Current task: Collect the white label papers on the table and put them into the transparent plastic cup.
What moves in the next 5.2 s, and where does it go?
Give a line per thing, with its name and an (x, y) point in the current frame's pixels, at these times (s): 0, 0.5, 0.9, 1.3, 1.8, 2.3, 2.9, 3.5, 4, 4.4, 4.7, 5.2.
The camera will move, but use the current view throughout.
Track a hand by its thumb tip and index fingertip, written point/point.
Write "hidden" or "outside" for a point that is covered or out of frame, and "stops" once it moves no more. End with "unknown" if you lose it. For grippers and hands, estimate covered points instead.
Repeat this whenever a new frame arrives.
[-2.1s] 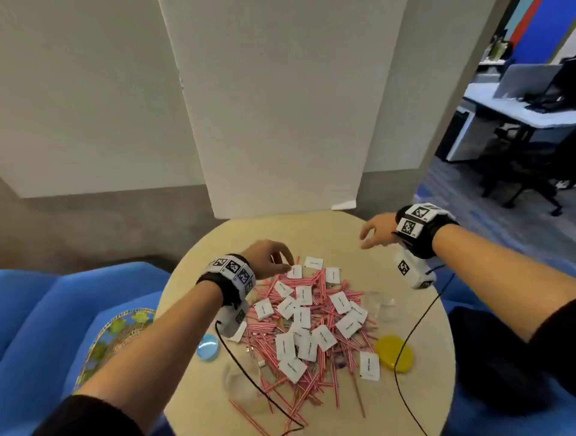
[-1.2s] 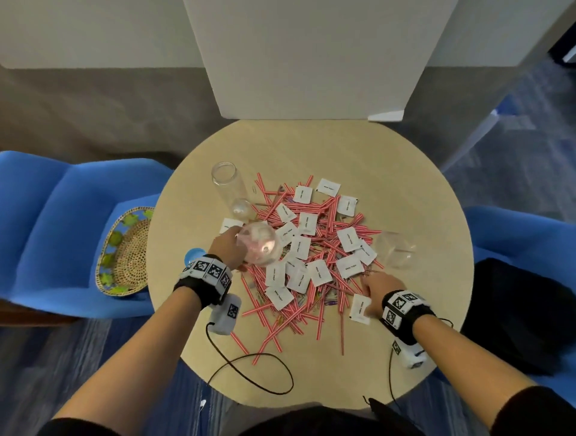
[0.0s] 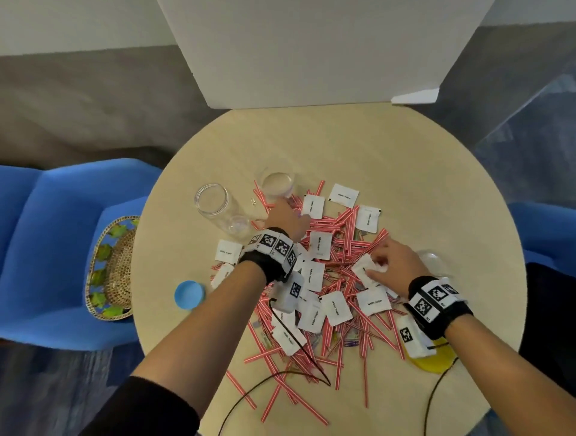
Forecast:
white label paper: (313, 206) (316, 205) (318, 245) (302, 208) (281, 158) (290, 173) (300, 187) hidden hidden hidden hidden hidden
white label paper: (343, 195) (343, 195) (343, 195) (343, 195) (343, 195) (343, 195) (343, 195) (342, 194) (342, 194) (341, 193) (338, 194) (378, 245)
white label paper: (367, 218) (367, 218) (367, 218) (369, 225) (371, 230) (359, 202) (331, 164) (299, 182) hidden hidden hidden hidden
white label paper: (320, 245) (320, 245) (330, 244) (327, 253) (281, 161) (290, 174) (301, 189) hidden hidden hidden hidden hidden
white label paper: (366, 269) (369, 269) (381, 240) (371, 226) (371, 232) (359, 203) (329, 166) (297, 183) hidden hidden hidden hidden
white label paper: (371, 269) (373, 269) (382, 240) (372, 227) (371, 232) (359, 202) (328, 165) (296, 182) hidden hidden hidden hidden
white label paper: (293, 232) (293, 232) (293, 232) (293, 232) (293, 232) (293, 232) (293, 232) (293, 232) (289, 229) (288, 231) (292, 246) (295, 264)
left hand: (304, 215)/(291, 207) (316, 209)/(307, 201) (329, 248)/(319, 244) (322, 251)/(322, 246) (271, 161)/(271, 153) (280, 175)/(285, 170) (291, 179)/(293, 177) (276, 205)/(275, 196) (298, 237)/(282, 220) (297, 235)/(282, 222) (291, 240)/(285, 241) (294, 265)/(288, 267)
right hand: (365, 272)/(373, 266) (370, 274)/(376, 269) (384, 242)/(384, 235) (369, 226)/(374, 217) (370, 231)/(372, 214) (359, 204)/(361, 194) (343, 168)/(339, 165) (306, 175)/(302, 168) (298, 180)/(298, 176) (348, 196)/(351, 180) (345, 196)/(346, 195) (381, 246)/(382, 237)

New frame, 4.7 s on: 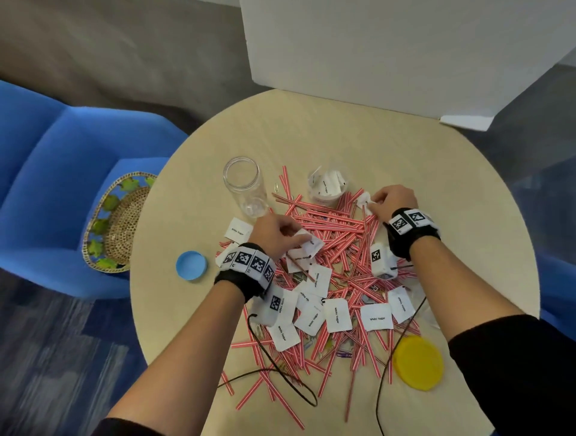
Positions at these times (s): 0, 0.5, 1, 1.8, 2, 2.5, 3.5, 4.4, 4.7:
white label paper: (364, 201) (397, 261) (393, 295) (357, 234) (343, 187) hidden hidden hidden hidden
white label paper: (309, 243) (307, 263) (308, 270) (305, 227) (309, 214) (309, 195) (332, 186) hidden hidden
white label paper: (400, 304) (400, 304) (384, 281) (355, 241) (341, 189) hidden hidden hidden hidden
white label paper: (376, 316) (376, 316) (376, 316) (376, 316) (376, 316) (376, 316) (377, 310) (336, 330) (333, 331)
left hand: (309, 236)/(301, 236) (305, 262)/(298, 263) (307, 277)/(297, 275) (307, 224)/(298, 200) (303, 211)/(303, 200) (297, 194)/(299, 181) (324, 178)/(319, 181) (287, 314)/(280, 293) (276, 303)/(261, 310)
right hand: (371, 205)/(372, 204) (400, 265)/(403, 256) (398, 305)/(398, 301) (371, 236)/(366, 230) (363, 189)/(364, 180) (329, 186)/(331, 189) (376, 307)/(381, 290) (333, 324)/(340, 323) (329, 323)/(336, 325)

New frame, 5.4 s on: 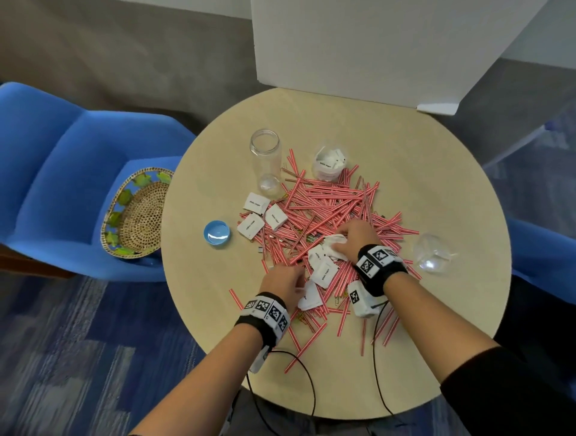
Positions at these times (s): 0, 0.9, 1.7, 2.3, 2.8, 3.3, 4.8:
white label paper: (335, 245) (346, 242) (338, 144) (334, 152) hidden hidden hidden
white label paper: (335, 245) (345, 241) (335, 149) hidden hidden hidden hidden
white label paper: hidden (311, 281) (316, 174) (322, 144) (338, 151) hidden hidden
white label paper: (309, 296) (314, 283) (316, 174) (322, 145) (337, 152) hidden hidden
left hand: (299, 286)/(299, 284) (314, 282)/(308, 278) (311, 173)/(309, 173) (315, 145)/(317, 142) (325, 152)/(332, 150) (327, 159)/(336, 160) (253, 208)/(262, 207)
right hand: (336, 244)/(335, 238) (344, 242)/(346, 234) (350, 144)/(345, 131) (343, 144)/(337, 143) (364, 202)/(389, 169) (364, 201)/(388, 167) (328, 268)/(304, 238)

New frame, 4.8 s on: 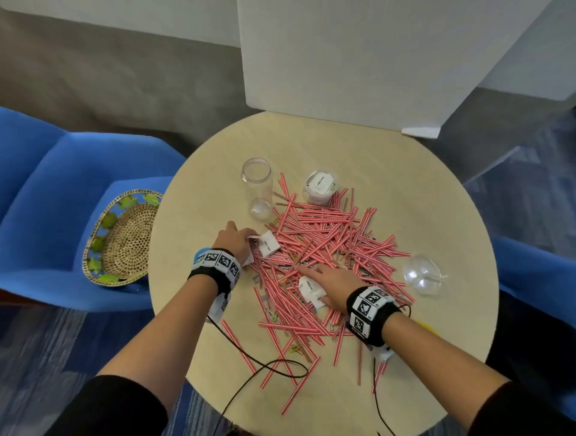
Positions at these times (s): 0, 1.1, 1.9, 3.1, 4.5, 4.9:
white label paper: (312, 291) (291, 239) (302, 236) (318, 183) hidden hidden
white label paper: (268, 244) (268, 244) (300, 234) (318, 182) hidden hidden
white label paper: hidden (250, 259) (257, 257) (292, 224) (323, 183) hidden
white label paper: (248, 256) (263, 271) (257, 259) (292, 225) (324, 182) hidden
left hand: (244, 235)/(253, 232) (266, 274)/(253, 254) (254, 263)/(243, 263) (279, 218)/(296, 209) (322, 181)/(317, 174) (331, 173)/(315, 184)
right hand: (322, 295)/(297, 264) (289, 239)/(291, 236) (301, 235)/(301, 220) (321, 177)/(324, 175) (380, 227)/(392, 207) (371, 242)/(380, 217)

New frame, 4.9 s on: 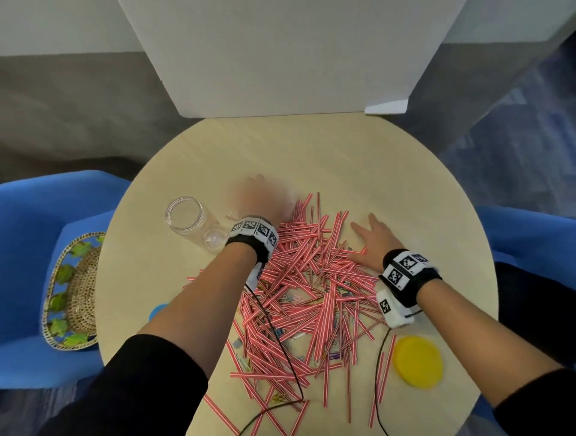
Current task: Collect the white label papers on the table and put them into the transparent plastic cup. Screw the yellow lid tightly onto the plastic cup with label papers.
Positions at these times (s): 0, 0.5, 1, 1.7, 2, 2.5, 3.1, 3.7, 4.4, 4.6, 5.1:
short clear plastic jar: (284, 203) (280, 212) (289, 283) (297, 326) (292, 331) (298, 349) (303, 362) (293, 335) (289, 333) (286, 325) (318, 232)
yellow lid: (418, 361) (418, 361) (395, 355) (329, 328) (328, 341) (335, 357) (341, 386) (311, 366) (304, 407) (302, 386) (332, 249)
left hand: (286, 187)/(273, 199) (297, 220)/(275, 194) (300, 314)/(283, 249) (309, 357)/(296, 307) (306, 365)/(296, 303) (314, 390)/(286, 325) (318, 388)/(298, 324) (312, 364)/(286, 314) (306, 362)/(282, 305) (304, 351)/(280, 300) (296, 295)/(266, 238)
right hand: (347, 254)/(354, 221) (387, 346)/(407, 317) (383, 391)/(397, 339) (312, 365)/(317, 304) (324, 374)/(311, 305) (314, 355)/(322, 309) (335, 388)/(312, 310) (290, 334)/(309, 273) (297, 333)/(299, 271) (288, 308)/(298, 266) (315, 216)/(331, 186)

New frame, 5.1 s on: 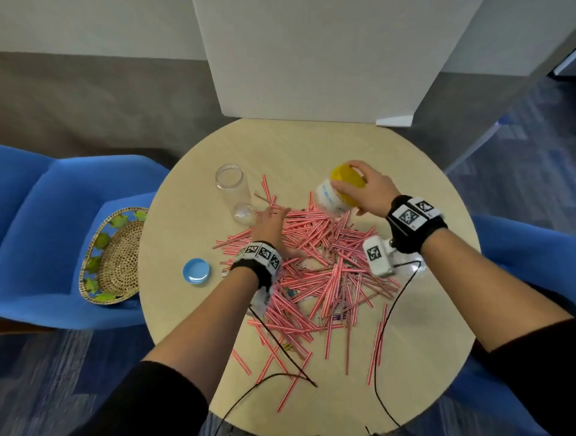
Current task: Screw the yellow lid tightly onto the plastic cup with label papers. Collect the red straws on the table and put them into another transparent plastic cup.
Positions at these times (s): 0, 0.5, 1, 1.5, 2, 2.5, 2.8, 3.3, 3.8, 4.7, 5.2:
short clear plastic jar: (334, 195) (372, 187) stops
yellow lid: (347, 181) (373, 170) (382, 172) stops
tall clear plastic jar: (235, 193) (235, 193) (235, 193) (238, 190) (302, 175) (311, 190) stops
bunch of red straws: hidden hidden hidden hidden hidden hidden hidden (306, 246) (311, 229) (274, 94) (305, 119)
few red straws: hidden hidden hidden hidden hidden hidden hidden (324, 233) (336, 216) (347, 216) (340, 258)
left hand: (310, 253)/(288, 208) (290, 265)/(275, 224) (287, 255)/(270, 226) (257, 192)/(232, 168) (317, 182)/(302, 155) (303, 211)/(295, 172) (287, 266)/(299, 236) (303, 258)/(303, 250) (303, 231)/(303, 229) (294, 80)/(285, 126) (317, 115)/(314, 144)
right hand: (332, 182)/(346, 165) (361, 180)/(381, 161) (349, 180)/(359, 154) (290, 241)/(293, 209) (301, 259)/(297, 233) (327, 263)/(322, 229) (326, 260)/(309, 241) (327, 249)/(320, 247) (341, 228)/(331, 221) (344, 221)/(343, 236) (344, 264)/(340, 261)

